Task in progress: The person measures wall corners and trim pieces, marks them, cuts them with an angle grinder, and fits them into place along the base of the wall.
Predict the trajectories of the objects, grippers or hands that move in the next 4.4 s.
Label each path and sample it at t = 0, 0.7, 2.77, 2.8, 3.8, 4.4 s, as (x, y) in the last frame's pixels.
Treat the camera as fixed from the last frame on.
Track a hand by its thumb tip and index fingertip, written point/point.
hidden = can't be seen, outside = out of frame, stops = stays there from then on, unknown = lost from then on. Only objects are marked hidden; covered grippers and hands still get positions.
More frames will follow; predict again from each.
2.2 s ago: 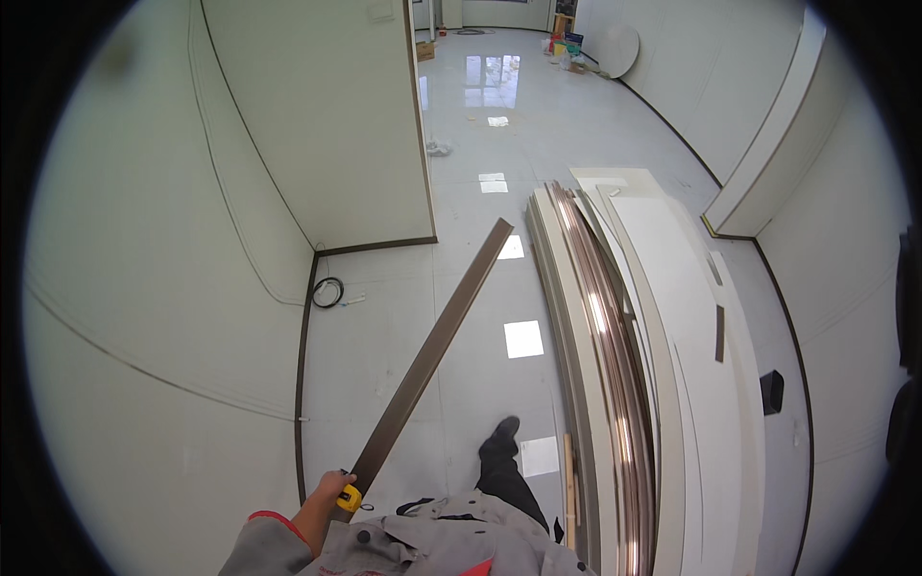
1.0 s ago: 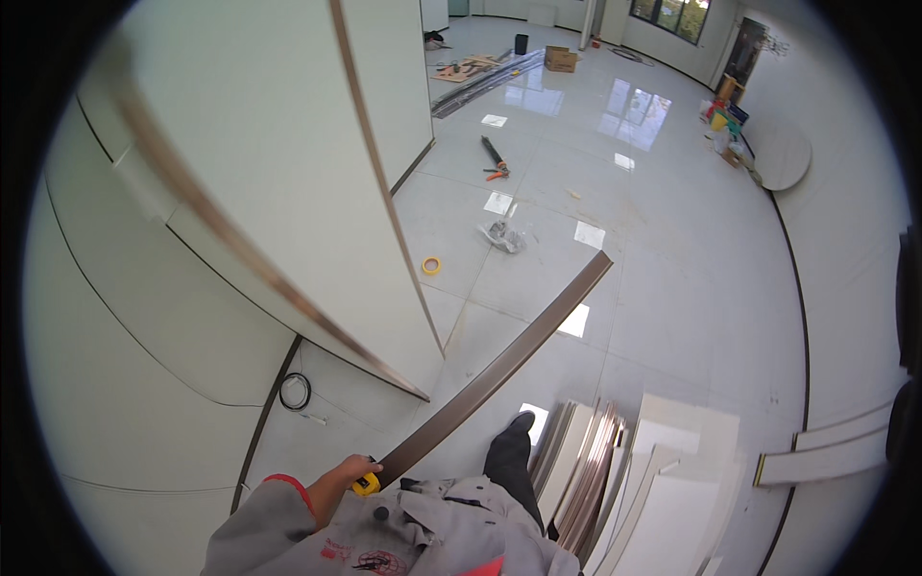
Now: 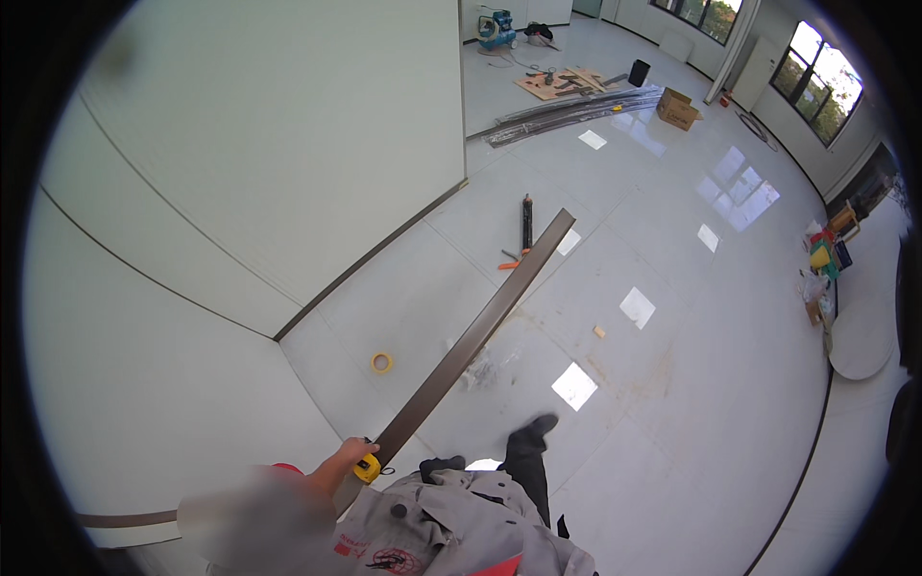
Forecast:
long brown trim strip: (449, 369) (541, 236) (542, 25) (541, 23) outside outside
yellow tape measure: (366, 467) (480, 353) (537, 49) (537, 47) outside outside
left hand: (369, 457)/(361, 463) (490, 338)/(475, 351) (534, 46)/(534, 49) (533, 44)/(533, 47) outside outside
right hand: (550, 555)/(549, 556) (677, 243)/(675, 246) (609, 66)/(608, 68) (607, 64)/(606, 66) (550, 51)/(549, 54) (551, 40)/(550, 42)

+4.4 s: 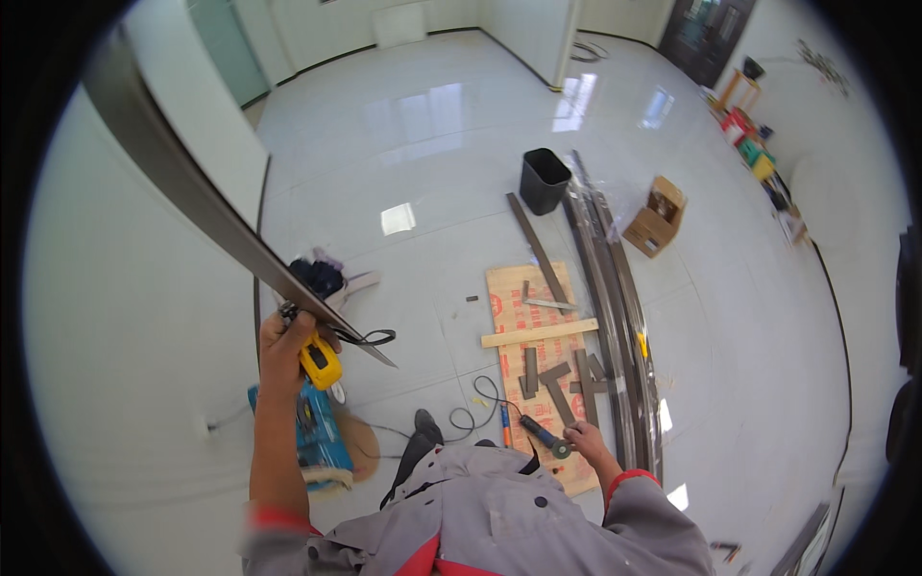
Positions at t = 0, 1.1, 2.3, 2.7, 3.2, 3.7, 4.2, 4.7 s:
long brown trim strip: (252, 252) (534, 297) (517, 294) (521, 254) (521, 254) (508, 233) stops
yellow tape measure: (320, 363) (489, 254) (500, 267) (537, 284) (519, 286) (504, 287) (500, 284) (495, 283)
left hand: (303, 313)/(321, 314) (512, 264)/(504, 261) (513, 273)/(510, 270) (539, 276)/(549, 283) (497, 197)/(506, 204) (497, 256)/(493, 262) stops
right hand: (566, 433)/(563, 435) (476, 417)/(479, 421) (510, 345)/(521, 340) (534, 287)/(539, 284) (533, 334)/(530, 336) (507, 269)/(504, 275) stops

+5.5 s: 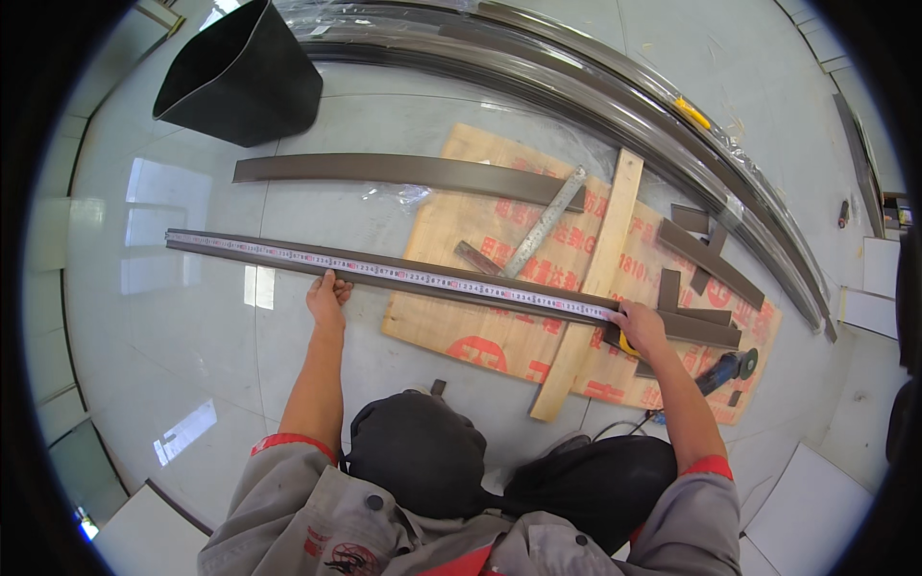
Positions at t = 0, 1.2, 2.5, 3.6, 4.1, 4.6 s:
long brown trim strip: (439, 282) (545, 300) (554, 299) stops
yellow tape measure: (628, 341) (695, 354) (613, 327) (619, 311) stops
left hand: (330, 270)/(336, 278) (471, 300)/(467, 312) (578, 361)/(595, 313) stops
right hand: (611, 315)/(624, 317) (687, 331)/(696, 334) (611, 454)/(603, 451) (541, 555)/(538, 549) (501, 550)/(487, 547) (559, 541)/(543, 535)

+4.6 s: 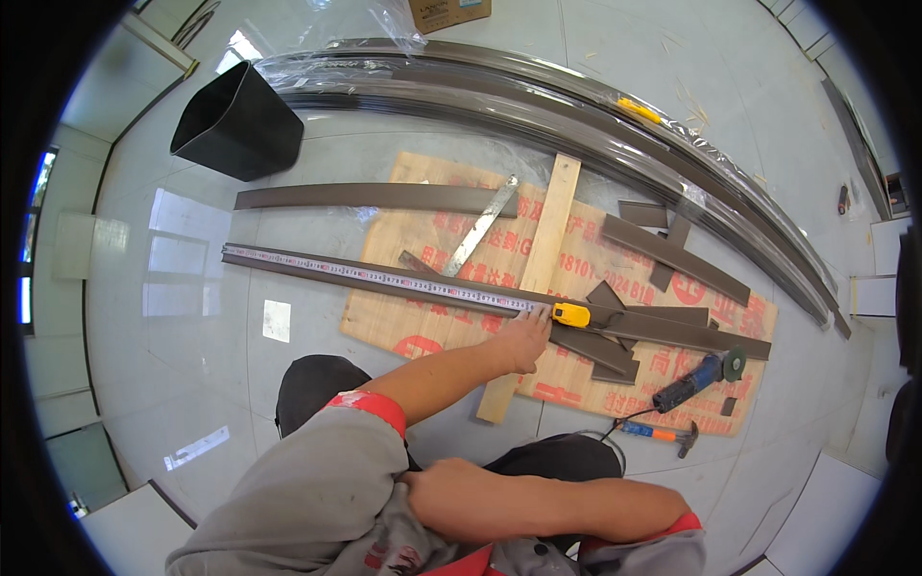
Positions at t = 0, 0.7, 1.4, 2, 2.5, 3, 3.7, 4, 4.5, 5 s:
long brown trim strip: (490, 300) (490, 300) (490, 300) (490, 300) (490, 300) (490, 300) (490, 300) (500, 297) (509, 295) (514, 295)
yellow tape measure: (571, 314) (561, 314) (584, 317) (587, 318) (559, 313) (474, 354) (398, 365) (388, 367) stops
short brown trim offcut: (594, 347) (594, 347) (594, 347) (594, 347) (594, 347) (594, 347) (594, 361) (596, 396) stops
yellow pencil: hidden (535, 274) (533, 287) (545, 276) (517, 298) (484, 325) (604, 362) (608, 407) (590, 440) (591, 441)
left hand: (531, 370)/(547, 318) (532, 366)/(550, 320) (534, 368)/(547, 326) (534, 368)/(548, 323) (514, 337)/(526, 311) (445, 365)/(451, 359) (375, 373)/(381, 359) (404, 309)/(417, 278) (442, 286)/(453, 269) (424, 257)/(428, 253)
right hand: (443, 519)/(429, 510) (547, 260)/(540, 276) (524, 293)/(525, 294) (537, 278)/(534, 277) (563, 327)/(562, 302) (470, 364)/(477, 335) (598, 380)/(599, 379) (599, 425)/(602, 423) (574, 455)/(578, 450) (571, 451)/(573, 446)

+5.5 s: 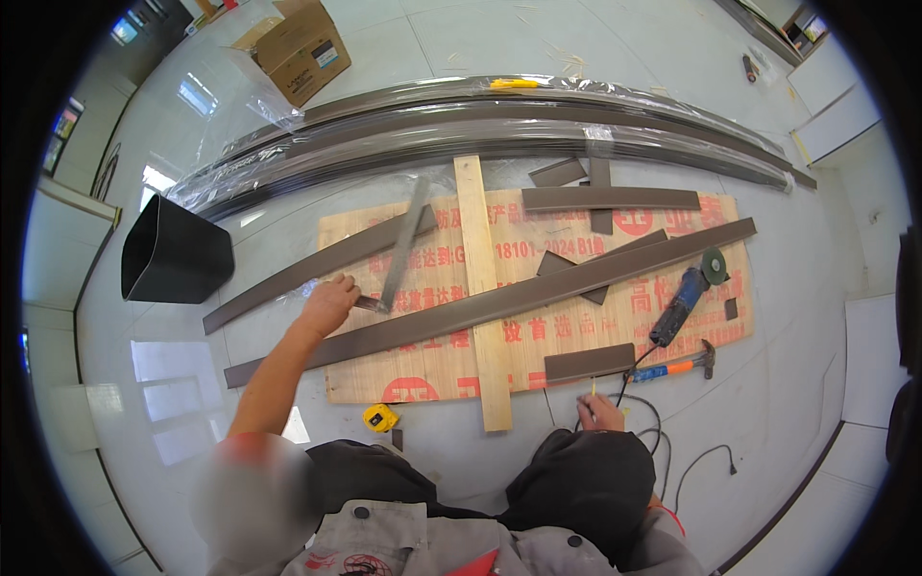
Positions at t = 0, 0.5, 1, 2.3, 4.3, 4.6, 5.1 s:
long brown trim strip: (487, 305) (501, 301) (504, 303) (505, 301) (505, 301) (496, 302) (490, 304)
metal try square: (402, 252) (489, 269) (497, 264) (494, 261) (461, 256) (442, 258) (442, 258)
yellow pencil: (594, 387) (535, 279) (532, 289) (516, 302) hidden hidden (424, 538)
left hand: (350, 305)/(354, 300) (462, 344)/(463, 328) (491, 337)/(505, 318) (494, 337)/(503, 306) (421, 313)/(426, 303) (398, 333)/(397, 316) (417, 336)/(416, 320)
right hand: (580, 407)/(582, 399) (538, 305)/(537, 287) (536, 306)/(537, 291) (525, 308)/(523, 294) outside outside (434, 564)/(439, 553)

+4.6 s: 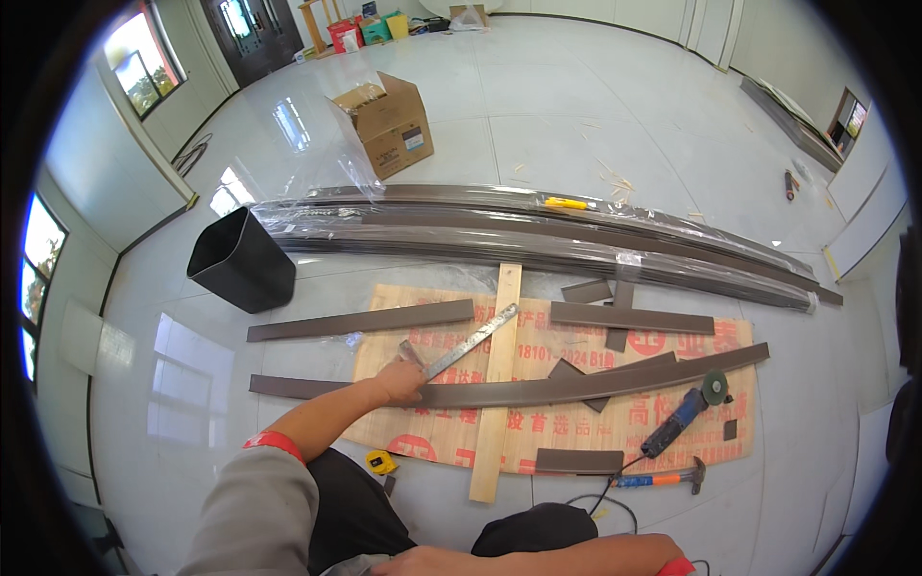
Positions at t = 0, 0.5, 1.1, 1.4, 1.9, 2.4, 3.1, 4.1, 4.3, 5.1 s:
long brown trim strip: (504, 393) (498, 394) (497, 393) (492, 395) (490, 389) (543, 391) (503, 394) (503, 394) (503, 394) (514, 396)
blue angle grinder: (683, 415) (683, 415) (683, 415) (683, 415) (683, 415) (685, 409) (640, 399) (588, 390) (558, 397) (494, 401)
yellow pencil: hidden (382, 563) (384, 556) (385, 553) hidden hidden outside stops
left hand: (414, 399)/(417, 386) (430, 405)/(432, 392) (431, 411)/(431, 399) (435, 411)/(433, 400) (444, 405)/(445, 393) (408, 409)/(411, 394) (564, 452)/(589, 409) (559, 476)/(557, 455) (494, 460)/(508, 421) (427, 404)/(447, 373)
right hand: outside (384, 563)/(392, 558) outside (371, 554)/(378, 557) outside (658, 417)/(679, 421) (634, 398)/(624, 394) (558, 417)/(559, 406) (537, 419)/(545, 410) (475, 423)/(487, 418)

